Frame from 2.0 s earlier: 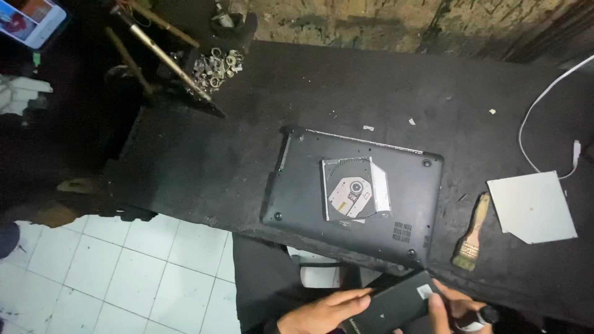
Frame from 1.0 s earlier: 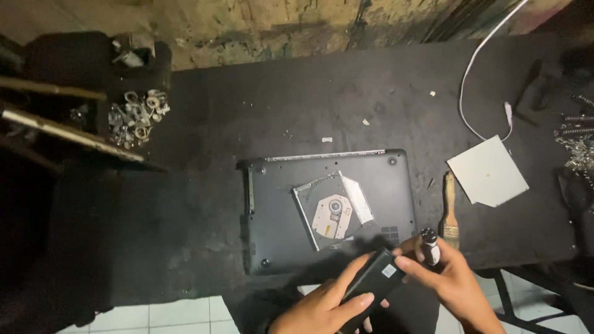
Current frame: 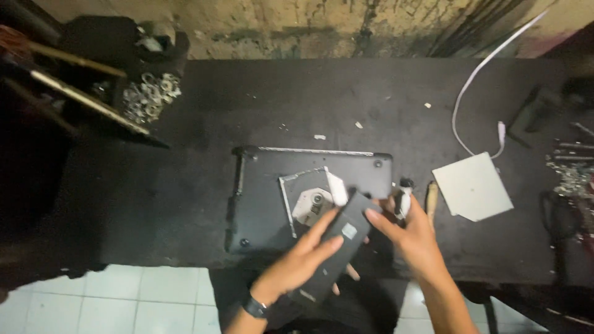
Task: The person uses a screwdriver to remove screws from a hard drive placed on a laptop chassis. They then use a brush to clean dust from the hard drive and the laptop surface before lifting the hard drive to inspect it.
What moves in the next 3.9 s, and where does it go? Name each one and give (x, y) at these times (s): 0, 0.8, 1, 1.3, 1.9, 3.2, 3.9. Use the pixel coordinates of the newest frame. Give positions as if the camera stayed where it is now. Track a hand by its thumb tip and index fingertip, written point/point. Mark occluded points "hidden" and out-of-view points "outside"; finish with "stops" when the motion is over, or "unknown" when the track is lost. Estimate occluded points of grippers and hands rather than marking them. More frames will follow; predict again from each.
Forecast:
black bit case sleeve: (338, 249) (343, 218) (341, 212) (314, 214) (286, 205) (210, 186) (211, 184)
screwdriver bit tray: hidden hidden (374, 199) (363, 204) (373, 193) (386, 258) (340, 242)
black and white screwdriver: (403, 201) (414, 203) (410, 208) (406, 207) (436, 196) (455, 257) (409, 220)
left hand: (340, 240)/(341, 207) (347, 232)/(351, 195) (337, 235)/(364, 202) (327, 234)/(350, 200) (291, 222)/(311, 189) (216, 168)/(208, 153) (334, 262)/(338, 242)
right hand: (370, 212)/(387, 210) (383, 203)/(394, 192) (384, 205)/(391, 204) (374, 201)/(389, 201) (410, 188)/(422, 187) (434, 254)/(441, 253) (378, 222)/(388, 219)

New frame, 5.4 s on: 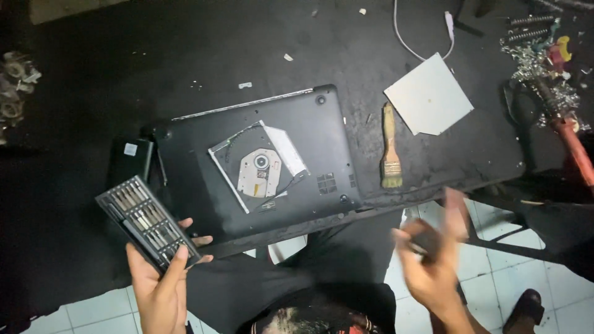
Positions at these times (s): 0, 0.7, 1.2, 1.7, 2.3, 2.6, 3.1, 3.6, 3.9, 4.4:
screwdriver bit tray: (148, 225) (250, 73) (263, 37) (254, 48) stops
black and white screwdriver: (425, 247) (362, 126) (372, 119) (356, 251) (326, 266) (365, 255) (344, 243) (360, 185) (339, 166) (311, 140)
left hand: (183, 248)/(151, 220) (263, 94)/(253, 72) (262, 49)/(242, 31) (319, 258)/(321, 244) (274, 278)/(277, 281) (281, 272)/(281, 272) (279, 268)/(277, 271) (258, 211)/(232, 182) (233, 192)/(218, 157) (254, 191)/(240, 153)
right hand: (410, 239)/(455, 213) (365, 136)/(351, 115) (374, 133)/(365, 118) (335, 256)/(339, 261) (322, 277)/(317, 272) (366, 274)/(366, 241) (343, 257)/(343, 229) (355, 186)/(395, 156) (323, 175)/(365, 136) (295, 142)/(337, 109)

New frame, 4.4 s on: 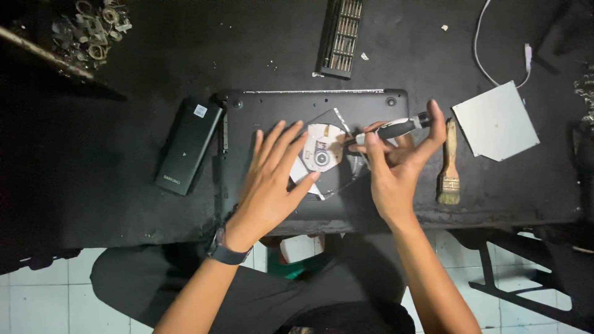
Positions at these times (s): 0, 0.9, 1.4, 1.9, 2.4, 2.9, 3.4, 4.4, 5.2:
black and white screwdriver: (392, 131) (378, 129) (379, 127) (380, 122) (379, 123) (380, 120) (386, 121) stops
left hand: (315, 172)/(310, 133) (323, 172)/(329, 140) (325, 171)/(330, 141) (325, 172)/(330, 142) (324, 173)/(337, 144) (323, 172)/(333, 144) (324, 172)/(327, 144) stops
right hand: (372, 131)/(430, 104) (363, 135)/(406, 110) (362, 133)/(405, 107) (362, 130)/(406, 102) (359, 132)/(404, 102) (360, 131)/(405, 100) (368, 128)/(417, 101) (367, 127)/(413, 99) (365, 127)/(409, 99)

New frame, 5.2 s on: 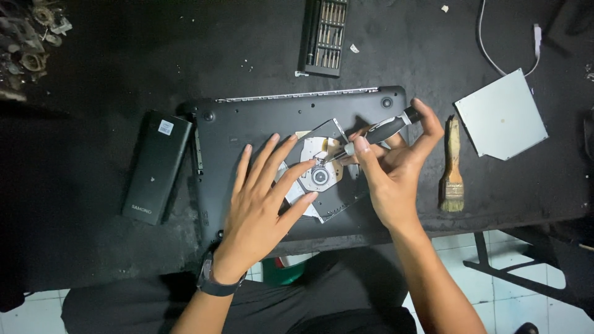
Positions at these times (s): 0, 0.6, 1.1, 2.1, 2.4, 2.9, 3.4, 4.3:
black and white screwdriver: (381, 133) (382, 131) (382, 132) (382, 132) (382, 132) (384, 134) (412, 141) (384, 128)
open optical disc drive: (321, 170) (322, 169) (321, 170) (320, 169) (321, 170) (321, 169) (318, 168) (326, 158)
left hand: (313, 196)/(315, 163) (313, 195)/(314, 163) (313, 195)/(314, 164) (314, 195)/(314, 164) (314, 195)/(314, 163) (313, 194)/(314, 163) (316, 196)/(305, 159) (326, 212)/(315, 160)
right hand: (358, 141)/(409, 108) (360, 141)/(411, 107) (360, 141)/(411, 107) (360, 139)/(412, 106) (360, 140)/(412, 106) (362, 139)/(418, 110) (394, 140)/(465, 132) (365, 138)/(418, 104)

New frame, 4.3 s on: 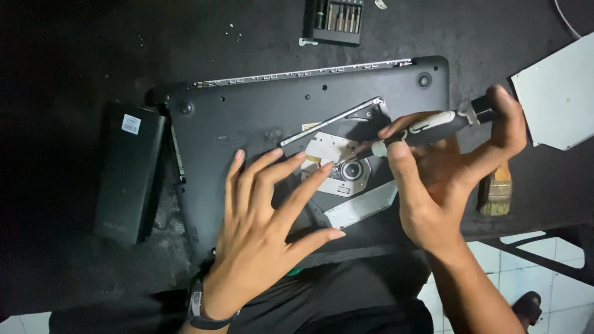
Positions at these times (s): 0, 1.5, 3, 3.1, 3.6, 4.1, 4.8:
black and white screwdriver: (429, 130) (399, 173) (386, 179) (386, 179) (395, 180) stops
left hand: (341, 232)/(327, 169) (341, 231)/(324, 179) stops
right hand: (396, 140)/(490, 99) (368, 168)/(402, 177) (374, 181)/(428, 198) (373, 186)/(430, 200) (367, 172)/(389, 166) (367, 174)/(401, 179) (374, 172)/(419, 168)

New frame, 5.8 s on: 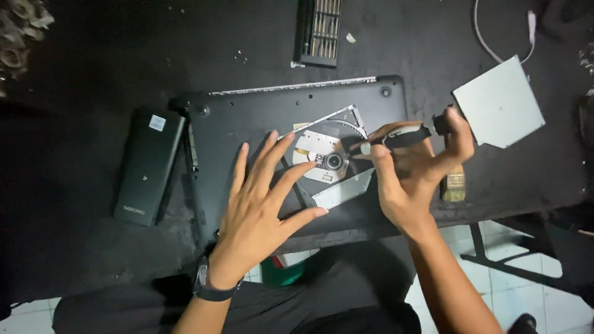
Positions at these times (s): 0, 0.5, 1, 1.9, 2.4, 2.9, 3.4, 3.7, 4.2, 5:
black and white screwdriver: (404, 137) (391, 136) (390, 140) (388, 145) (382, 149) (396, 145) (382, 149) (382, 147) (384, 149) (388, 149)
right hand: (376, 140)/(437, 119) (370, 142)/(426, 115) (371, 145)/(426, 120) (371, 149)/(424, 134) (361, 153)/(410, 134) (374, 148)/(426, 136) (364, 153)/(414, 132) (364, 150)/(412, 134) (362, 152)/(413, 135) (369, 152)/(421, 140)

